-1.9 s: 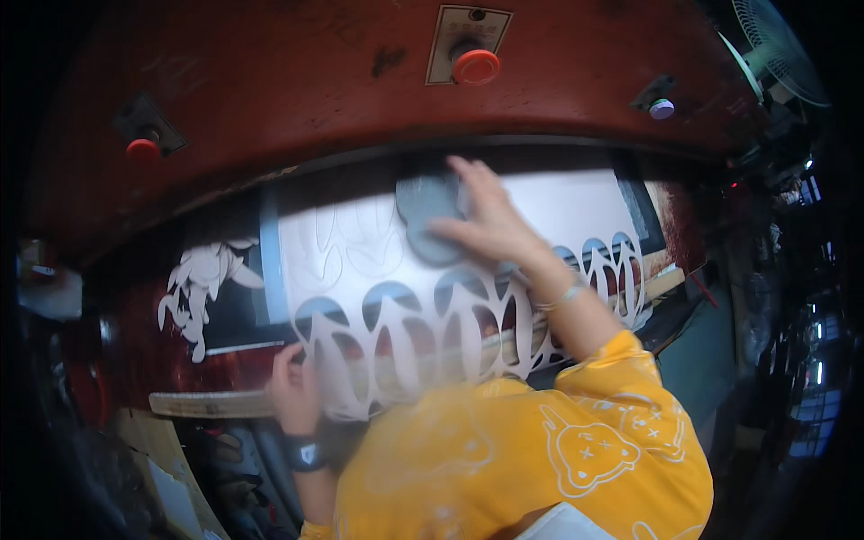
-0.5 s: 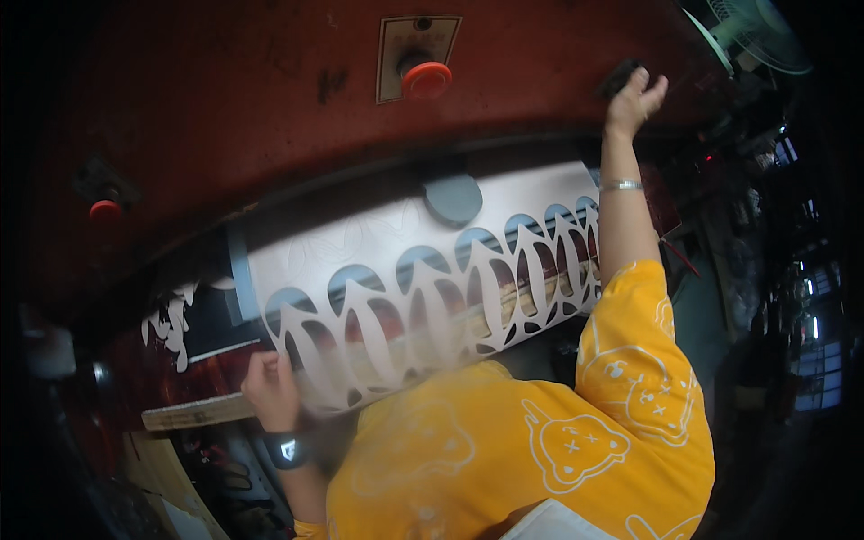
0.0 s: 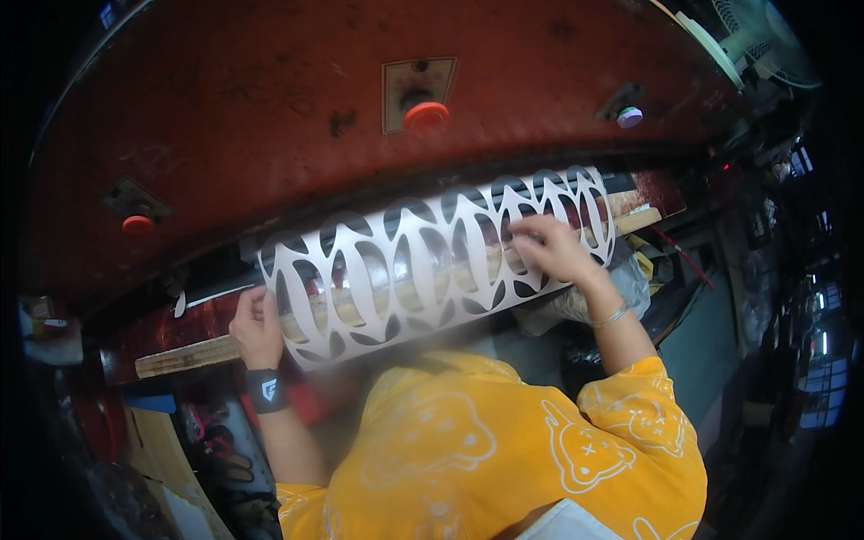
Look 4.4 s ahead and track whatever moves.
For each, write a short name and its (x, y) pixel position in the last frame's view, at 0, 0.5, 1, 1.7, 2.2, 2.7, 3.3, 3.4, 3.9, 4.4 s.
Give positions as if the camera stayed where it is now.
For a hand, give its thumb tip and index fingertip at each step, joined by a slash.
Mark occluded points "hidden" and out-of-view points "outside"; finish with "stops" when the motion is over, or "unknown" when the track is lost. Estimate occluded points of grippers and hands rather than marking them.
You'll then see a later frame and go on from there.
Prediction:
grey sole-shaped cutting die: (440, 156) (434, 154) (427, 152) (476, 129) (484, 141) (484, 141) (484, 141) (484, 141) (479, 125) (512, 124)
large white die-cut sheet: (429, 223) (428, 220) (416, 213) (403, 209) (425, 207) (438, 204) (434, 201) (435, 191) (411, 207) (410, 205)
dark red sliding press table: (405, 243) (406, 244) (395, 220) (386, 208) (402, 223) (416, 224) (413, 228) (412, 221) (401, 206) (402, 202)
left hand: (268, 294)/(262, 288) (262, 288)/(248, 270) (266, 306)/(248, 283) (265, 311)/(249, 288) (265, 294)/(261, 301) (268, 282)/(263, 298) (264, 275)/(259, 291) (263, 277)/(260, 293) (266, 299)/(263, 312) (263, 298)/(260, 312)
right hand: (519, 246)/(514, 228) (505, 273)/(508, 250) (408, 152)/(421, 113) (461, 140)/(466, 105) (621, 36)/(651, 46) (532, 215)/(532, 206) (524, 242)/(526, 232) (542, 218)/(543, 221) (466, 127)/(469, 94) (499, 127)/(505, 97)

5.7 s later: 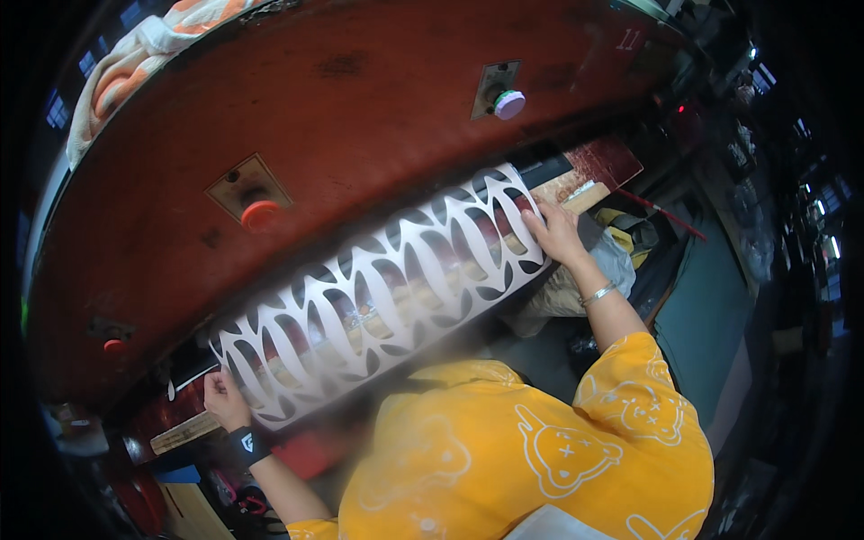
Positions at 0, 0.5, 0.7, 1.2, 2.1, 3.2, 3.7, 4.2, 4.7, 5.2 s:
grey sole-shaped cutting die: hidden (422, 167) (422, 167) (444, 125) (451, 127) hidden (473, 172) (525, 185) (546, 183) (546, 183)
large white die-cut sheet: (371, 267) (362, 255) (360, 255) (347, 231) (356, 239) (361, 241) (392, 274) (395, 282) (380, 272) (389, 269)
dark red sliding press table: (371, 283) (363, 278) (351, 269) (344, 241) (350, 258) (365, 242) (412, 263) (399, 291) stops
left hand: (223, 367)/(226, 379) (219, 365)/(221, 377) (220, 370)/(224, 381) (224, 375)/(230, 388) (209, 382)/(220, 391) (207, 334)/(210, 342) (250, 398)/(248, 396) (271, 445)/(267, 437) (188, 381)/(182, 368) (287, 334)/(281, 316)
right hand: (525, 216)/(532, 209) (523, 211)/(530, 209) (487, 165)/(503, 141) (450, 154)/(445, 125) (483, 61)/(523, 40) (491, 203)/(502, 191) (485, 198)/(505, 162) (533, 221)/(538, 193) (535, 219)/(542, 239) (523, 250)/(525, 265)

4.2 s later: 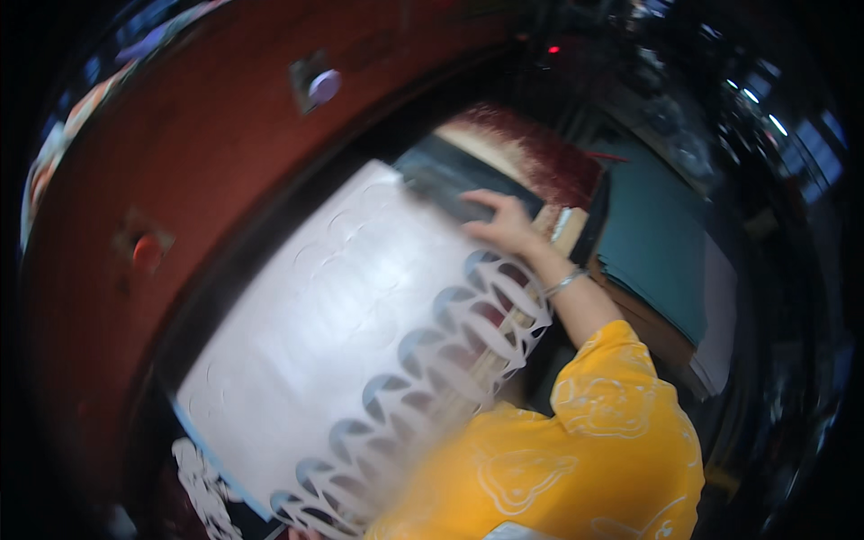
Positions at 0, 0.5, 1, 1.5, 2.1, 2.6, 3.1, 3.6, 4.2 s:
grey sole-shaped cutting die: (448, 197) (468, 185) stops
large white die-cut sheet: (358, 337) (340, 333) (347, 327) (337, 336) (341, 321) (348, 337) (329, 354) (313, 363) (308, 380)
stack of V-shaped white cutouts: hidden hidden hidden (426, 267) (355, 306) (283, 346) (333, 340) (270, 387) (207, 435)
left hand: (310, 526)/(303, 520) (210, 496)/(200, 484) (275, 427)/(263, 412) (396, 257)/(401, 256) (420, 312)/(409, 289) (291, 346)/(279, 316) (343, 348)/(324, 322) (358, 396)/(333, 371) (184, 431)/(166, 402)
right hand: (469, 230)/(464, 200) (470, 227)/(484, 244) (468, 263)/(476, 275) (467, 258)/(465, 268) (448, 271)/(443, 283) (462, 329)/(446, 332) (424, 336)/(415, 345) (353, 360)/(357, 372) (372, 405)/(363, 402)

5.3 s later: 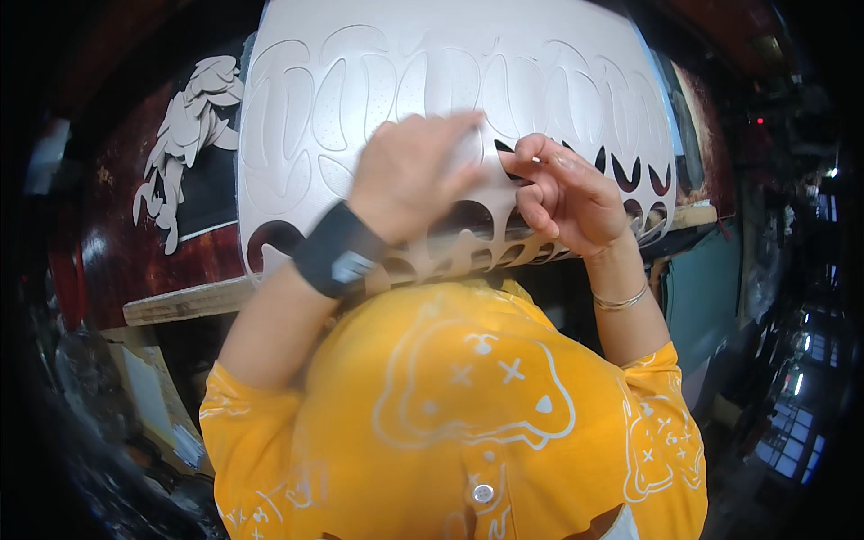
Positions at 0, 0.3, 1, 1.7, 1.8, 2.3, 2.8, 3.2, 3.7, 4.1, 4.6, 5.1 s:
large white die-cut sheet: (452, 121) (450, 117) (424, 114) (420, 111) (419, 109) (427, 77) (442, 78) (440, 77) (445, 73) (448, 86) (452, 89) (447, 70)
stack of V-shaped white cutouts: (319, 76) (315, 79) (286, 112) (206, 142) (129, 120) (155, 162) stops
bunch of long and crescent white cutouts: hidden hidden hidden hidden hidden hidden outside (267, 75) (313, 82) outside (368, 13) (361, 62)
left hand: (462, 144)/(468, 107) (352, 71)/(358, 41) (285, 111)/(289, 74) (212, 131)/(215, 93) (132, 113)/(132, 83) (227, 86)/(258, 91) (253, 66)/(286, 52) (234, 79)/(271, 63) (226, 75)/(274, 47) (255, 86)/(283, 66) (289, 51)/(297, 47) (311, 69)/(315, 56)
right hand: (551, 158)/(514, 158) (543, 193)/(518, 179) (432, 211)/(423, 200) (337, 191)/(331, 189) (340, 231)/(350, 224) (366, 265)/(365, 243) outside (261, 69)/(284, 67) (288, 48)/(308, 50) outside (371, 2)/outside (342, 80)/(350, 56)

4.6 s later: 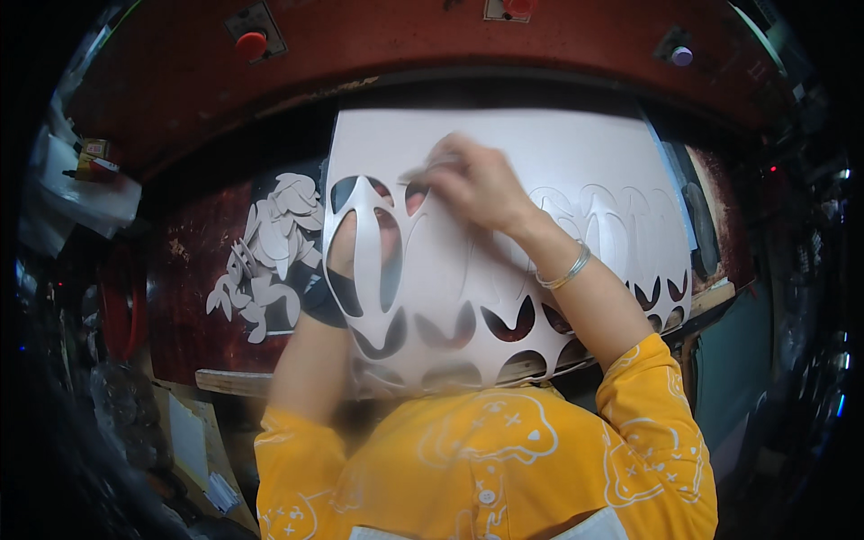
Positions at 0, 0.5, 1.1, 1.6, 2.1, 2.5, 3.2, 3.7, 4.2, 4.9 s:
large white die-cut sheet: (506, 236) (505, 233) (505, 228) (506, 233) (511, 229) (508, 226) (511, 216) (528, 216) (547, 213) (506, 231)
bunch of long and crescent white cutouts: (439, 173) (440, 230) (470, 235) (518, 195) (512, 238) (635, 204) (584, 198) (612, 229) (700, 229) (445, 156)
left hand: (371, 194)/(376, 190) (399, 228)/(399, 213) (429, 221)/(447, 217) (441, 215)/(465, 208) (463, 223)/(476, 225) (476, 218)/(505, 218) (517, 221)/(523, 209) (523, 218)/(543, 224) (550, 230)/(578, 223) (558, 249)/(577, 240)
right hand: (441, 165)/(445, 153) (428, 247)/(429, 218) (457, 239)/(474, 215) (502, 188)/(505, 172) (512, 217)/(520, 209) (635, 193)/(617, 183) (574, 171)/(575, 151) (604, 203)/(601, 201) (707, 204)/(690, 181) (429, 91)/(420, 113)

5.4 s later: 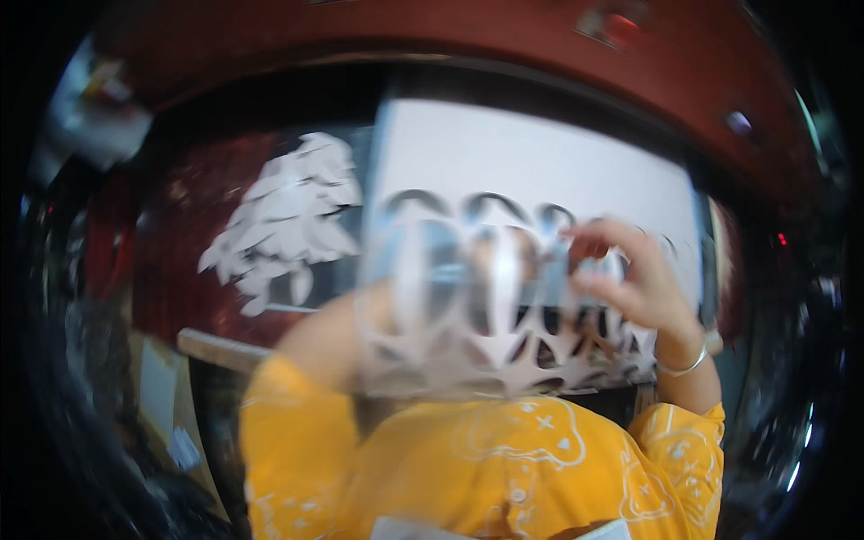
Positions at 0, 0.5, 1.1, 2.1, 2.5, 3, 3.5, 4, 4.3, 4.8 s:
large white die-cut sheet: (533, 236) (582, 262) (623, 278) (625, 284) (610, 277) (610, 277) (631, 275) (634, 273) (636, 274) (632, 268)
small bunch of white cutout strips: hidden hidden hidden (754, 355) (736, 343) (656, 261) (695, 321) (737, 359) (679, 321) (674, 272)
left hand: (531, 281)/(545, 280) (557, 301)/(551, 272) (600, 296)/(612, 303) (617, 300)/(621, 328) (625, 300)/(632, 314) (619, 307)/(624, 298) (657, 314)/(661, 319) (643, 296)/(650, 323) (651, 297)/(653, 320) (662, 319)/(654, 307)
right hand: (565, 285)/(557, 236) (562, 373)/(573, 339) (633, 333)/(644, 310) (768, 341)/(759, 344) (734, 337)/(733, 331) (661, 256)/(663, 252) (683, 322)/(687, 294) (740, 329)/(743, 328) (675, 317)/(683, 313) (670, 278)/(673, 263)

